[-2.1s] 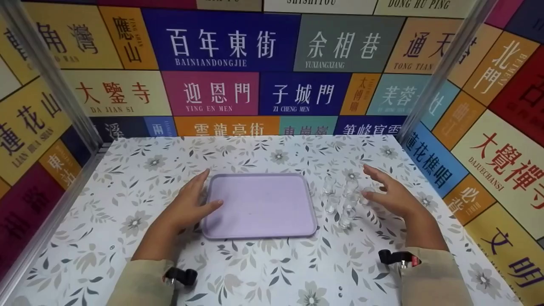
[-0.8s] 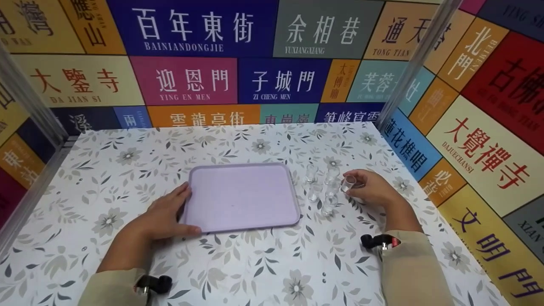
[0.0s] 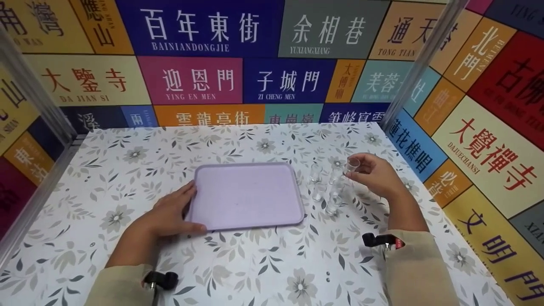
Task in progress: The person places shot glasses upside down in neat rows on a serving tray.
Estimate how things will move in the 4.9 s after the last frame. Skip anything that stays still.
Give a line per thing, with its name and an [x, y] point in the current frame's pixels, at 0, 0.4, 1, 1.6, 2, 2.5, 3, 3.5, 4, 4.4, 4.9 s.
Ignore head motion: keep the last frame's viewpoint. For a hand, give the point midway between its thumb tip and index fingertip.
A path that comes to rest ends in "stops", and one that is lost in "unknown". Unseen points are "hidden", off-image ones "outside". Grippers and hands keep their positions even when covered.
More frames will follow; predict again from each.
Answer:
clear shot glass: [351, 167] [339, 159] [282, 157] [236, 165] [228, 175] [217, 185] [214, 188] stops
right hand: [352, 164] [338, 156] [284, 152] [242, 163] [224, 172] [219, 183] [216, 182] [227, 172] [256, 159] [285, 152] [323, 155]

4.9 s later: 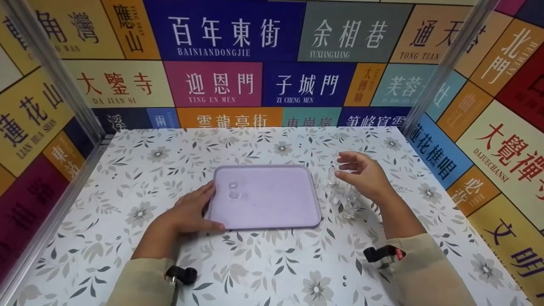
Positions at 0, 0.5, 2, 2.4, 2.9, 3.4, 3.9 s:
clear shot glass: [354, 182] [354, 182] [356, 175] [357, 168] [342, 160] [309, 164] [279, 168]
right hand: [342, 159] [358, 160] [358, 169] [357, 163] [341, 154] [309, 159] [280, 163]

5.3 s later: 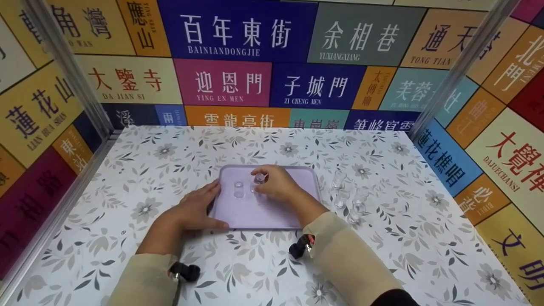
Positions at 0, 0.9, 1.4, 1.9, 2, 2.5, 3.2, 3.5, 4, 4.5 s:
clear shot glass: [360, 200] [360, 200] [360, 200] [360, 200] [360, 200] [360, 200] [362, 196] [363, 196] [365, 181] [341, 178]
right hand: [259, 178] [269, 168] [309, 157] [343, 156] [346, 158] [362, 174] [364, 191] [364, 193] [367, 177] [342, 170]

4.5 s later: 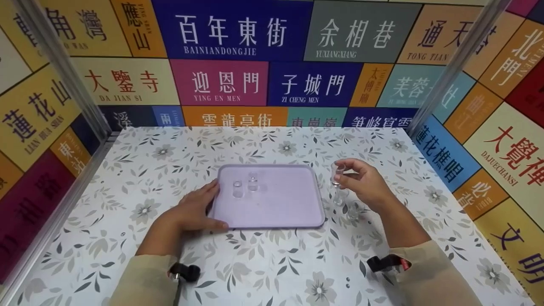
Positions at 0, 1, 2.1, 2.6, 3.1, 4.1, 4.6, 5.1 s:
clear shot glass: [339, 176] [280, 174] [271, 180] stops
right hand: [340, 167] [283, 169] [272, 175] [286, 167] [324, 171] [356, 192] [356, 204] [356, 203]

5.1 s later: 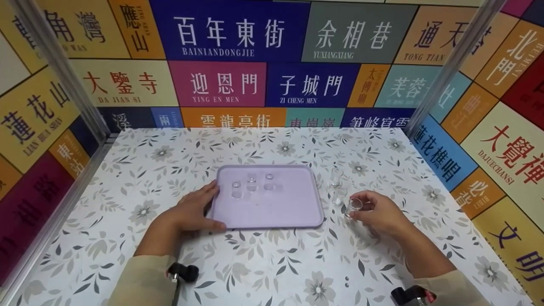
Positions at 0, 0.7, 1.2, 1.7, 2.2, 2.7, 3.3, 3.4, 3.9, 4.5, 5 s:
clear shot glass: [354, 207] [330, 195] [301, 183] [277, 182] [268, 190] [260, 195] stops
right hand: [354, 203] [331, 189] [308, 182] [279, 179] [269, 188] [263, 192] [271, 188] [277, 187] [308, 183] [336, 176] [342, 183]

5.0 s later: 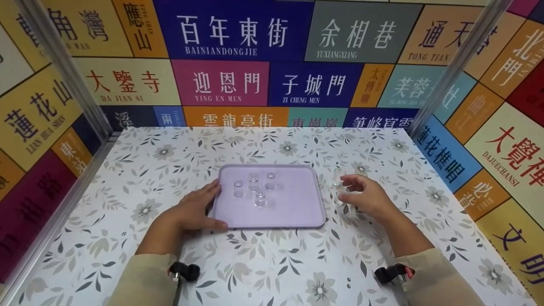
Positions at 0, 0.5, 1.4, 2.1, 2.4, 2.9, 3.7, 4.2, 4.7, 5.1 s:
clear shot glass: [341, 198] [342, 195] [321, 182] [302, 182] [289, 186] [280, 192] stops
right hand: [345, 183] [342, 190] [325, 179] [298, 180] [291, 184] [283, 189] [298, 177] [333, 160] [345, 171] [343, 177]

